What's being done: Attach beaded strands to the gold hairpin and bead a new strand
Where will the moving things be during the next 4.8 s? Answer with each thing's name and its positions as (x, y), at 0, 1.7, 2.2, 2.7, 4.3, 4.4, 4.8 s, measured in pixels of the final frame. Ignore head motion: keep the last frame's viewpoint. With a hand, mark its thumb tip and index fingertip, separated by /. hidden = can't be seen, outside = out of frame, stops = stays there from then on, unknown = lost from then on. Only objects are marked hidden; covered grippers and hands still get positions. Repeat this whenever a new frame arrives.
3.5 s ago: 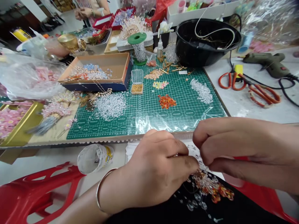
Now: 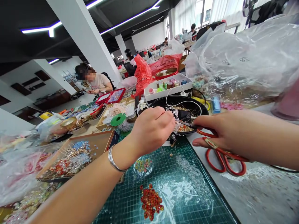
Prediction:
orange and clear beaded gold hairpin: (175, 121) (176, 111) (156, 115) outside hidden hidden hidden
red-handled pointed snips: (201, 129) hidden hidden (276, 167) stops
left hand: (172, 122)/(174, 121) (175, 112)/(173, 113) (145, 107)/(147, 109) (150, 217)/(152, 218) unknown

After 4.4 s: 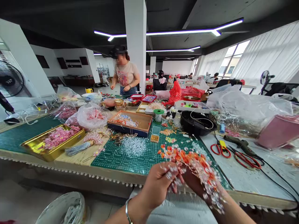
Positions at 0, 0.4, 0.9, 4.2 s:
orange and clear beaded gold hairpin: (192, 165) (200, 217) (196, 187) (200, 150)
left hand: (177, 168)/(183, 180) (176, 195)/(186, 200) (178, 185)/(180, 198) (189, 149)/(187, 164)
right hand: (192, 154)/(173, 170) (186, 172)/(173, 178) (185, 166)/(183, 169) (204, 136)/(197, 150)

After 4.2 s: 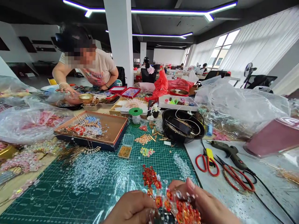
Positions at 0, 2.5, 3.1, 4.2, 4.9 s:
orange and clear beaded gold hairpin: (175, 207) (179, 183) (183, 182) (160, 179) (156, 220)
left hand: (155, 208)/outside (166, 175)/(164, 187) (168, 180)/(165, 192) (135, 185)/(145, 176) outside

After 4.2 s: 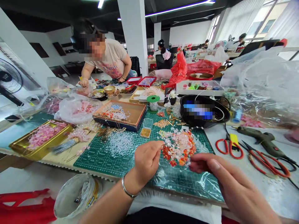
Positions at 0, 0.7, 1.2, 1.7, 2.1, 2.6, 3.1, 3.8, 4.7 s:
orange and clear beaded gold hairpin: (178, 147) (175, 169) (154, 160) (159, 171) (163, 177) (157, 176) (158, 179) (158, 174) (159, 184)
left hand: (157, 149)/(166, 144) (173, 182)/(175, 195) (158, 176)/(166, 189) (163, 195)/(171, 207) (158, 196)/(165, 213) (151, 197)/(158, 215) (150, 202)/outside (163, 198)/(168, 211) (158, 212)/outside
right hand: (207, 161)/(196, 158) (181, 158)/(177, 164) (183, 190)/(182, 176) (183, 174)/(186, 171) (188, 184)/(186, 178) (194, 202)/(191, 195) (176, 194)/(174, 192) (186, 211)/(170, 198) (188, 197)/(187, 198)

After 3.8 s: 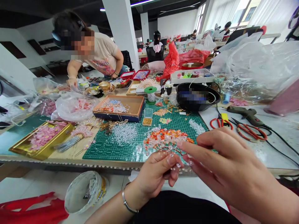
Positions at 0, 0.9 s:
orange and clear beaded gold hairpin: (168, 141) (170, 147)
left hand: (175, 156)/(179, 167) (173, 165)/(179, 178)
right hand: (194, 157)/(182, 149) (195, 146)/(194, 148)

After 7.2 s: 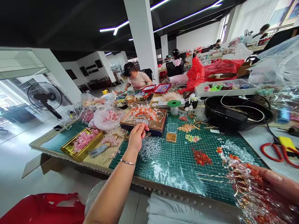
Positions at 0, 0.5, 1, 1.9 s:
orange and clear beaded gold hairpin: (143, 114) (146, 119) (142, 121) (142, 121)
orange and clear beaded gold hairpin: hidden hidden (252, 178) (211, 181)
left hand: (144, 125)/(146, 126) (146, 123)/(148, 124) (177, 149)/(176, 153) (207, 171)/(208, 175)

